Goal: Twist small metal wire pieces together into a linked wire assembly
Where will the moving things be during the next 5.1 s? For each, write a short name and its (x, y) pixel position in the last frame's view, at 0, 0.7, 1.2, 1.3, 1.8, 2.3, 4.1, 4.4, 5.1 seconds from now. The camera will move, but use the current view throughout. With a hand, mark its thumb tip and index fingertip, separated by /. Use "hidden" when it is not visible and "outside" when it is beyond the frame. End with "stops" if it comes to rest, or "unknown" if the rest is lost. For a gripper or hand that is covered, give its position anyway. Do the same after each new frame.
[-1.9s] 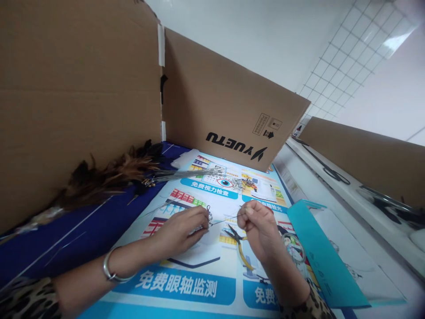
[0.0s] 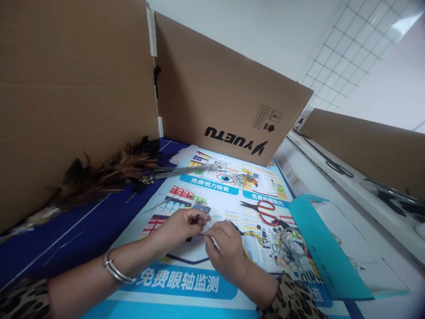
silver linked wire assembly: (204, 218) (210, 212) (212, 214) (215, 213) (213, 216) (212, 219) (215, 214) stops
left hand: (205, 228)/(208, 223) (202, 225)/(204, 228) (205, 232)/(206, 228) (205, 233)/(206, 228) (200, 228)/(205, 225) (206, 226)/(197, 236) (203, 228)/(208, 233) unknown
right hand: (210, 237)/(206, 238) (214, 228)/(211, 228) (214, 228)/(212, 230) (213, 229)/(212, 231) (208, 237)/(209, 239) (203, 242)/(204, 241) (215, 229)/(211, 232) (216, 229)/(213, 233) (216, 232)/(213, 233)

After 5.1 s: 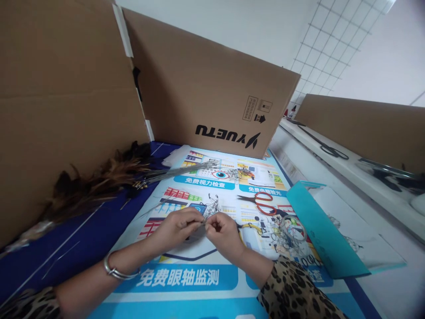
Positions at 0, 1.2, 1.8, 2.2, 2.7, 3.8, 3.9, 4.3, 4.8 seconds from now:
left hand: (199, 223)/(206, 224) (202, 220)/(203, 218) (202, 223)/(204, 221) (203, 224)/(204, 222) (202, 223)/(202, 219) (199, 221)/(204, 219) (199, 220)/(205, 218) (200, 218)/(205, 211) (201, 216)/(203, 212)
right hand: (212, 227)/(209, 229) (207, 227)/(205, 226) (201, 231)/(203, 226) (203, 230)/(206, 229) (201, 230)/(204, 229) (206, 226)/(203, 223) stops

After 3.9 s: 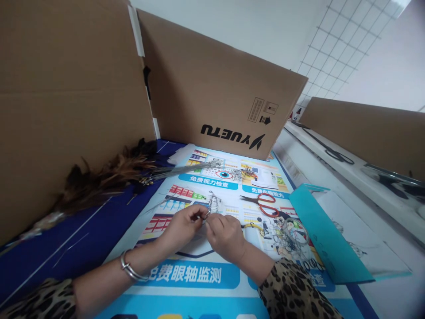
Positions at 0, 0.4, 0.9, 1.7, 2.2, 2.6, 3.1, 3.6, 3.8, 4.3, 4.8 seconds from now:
silver linked wire assembly: (213, 206) (223, 208) (212, 208) (211, 212) (210, 212) (210, 214) (211, 216) (212, 216) (212, 216) (212, 219) (210, 220)
right hand: (210, 226)/(208, 222) (211, 224)/(209, 222) (211, 223)/(207, 222) (213, 226)/(210, 225) (214, 222)/(210, 222) (212, 225)/(208, 227) (213, 226)/(214, 223) (213, 224)/(216, 223) (213, 224)/(216, 223) (211, 226)/(215, 225) (209, 226)/(212, 226)

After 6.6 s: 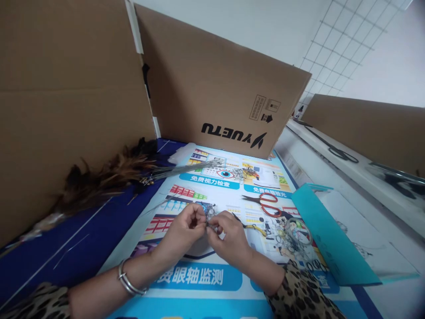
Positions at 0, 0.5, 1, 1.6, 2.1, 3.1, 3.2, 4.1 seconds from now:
silver linked wire assembly: (211, 218) (209, 218) (209, 218) (209, 218) (209, 217) (210, 221) (210, 222) (212, 229)

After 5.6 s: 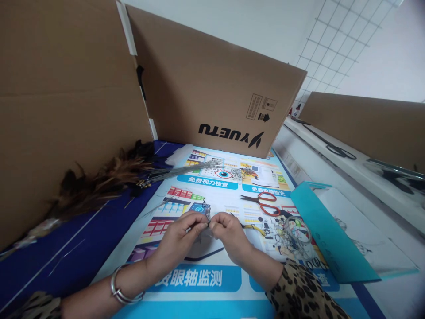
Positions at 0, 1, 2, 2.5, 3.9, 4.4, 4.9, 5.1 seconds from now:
left hand: (204, 222)/(208, 225) (203, 225)/(207, 226) (200, 223)/(206, 223) (191, 208)/(196, 207) (200, 214)/(200, 221) (204, 216)/(204, 224) (203, 221)/(206, 221) (198, 216)/(199, 221)
right hand: (212, 226)/(212, 228) (213, 223)/(212, 228) (212, 229)/(208, 222) (210, 231)/(206, 220) (210, 230)/(207, 219) (209, 229)/(206, 218) (207, 232)/(203, 222) (207, 232)/(203, 222)

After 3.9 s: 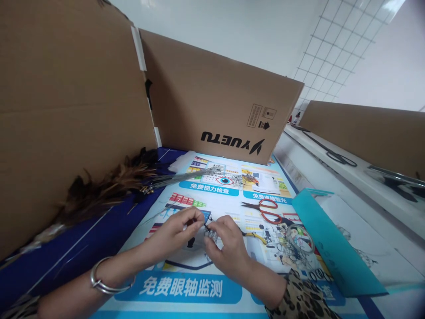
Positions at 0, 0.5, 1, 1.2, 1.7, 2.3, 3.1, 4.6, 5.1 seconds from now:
left hand: (201, 221)/(200, 228) (205, 223)/(205, 231) (204, 228)/(206, 228) (199, 223)/(200, 228) (198, 218)/(196, 224) (201, 244)/(208, 243) (189, 233)/(204, 232) (185, 220)/(199, 216) (188, 224)/(205, 208)
right hand: (210, 237)/(208, 226) (210, 237)/(207, 225) (208, 239)/(204, 229) (208, 239)/(204, 229) (206, 239)/(202, 227) (211, 236)/(210, 224) (223, 229)/(224, 220) stops

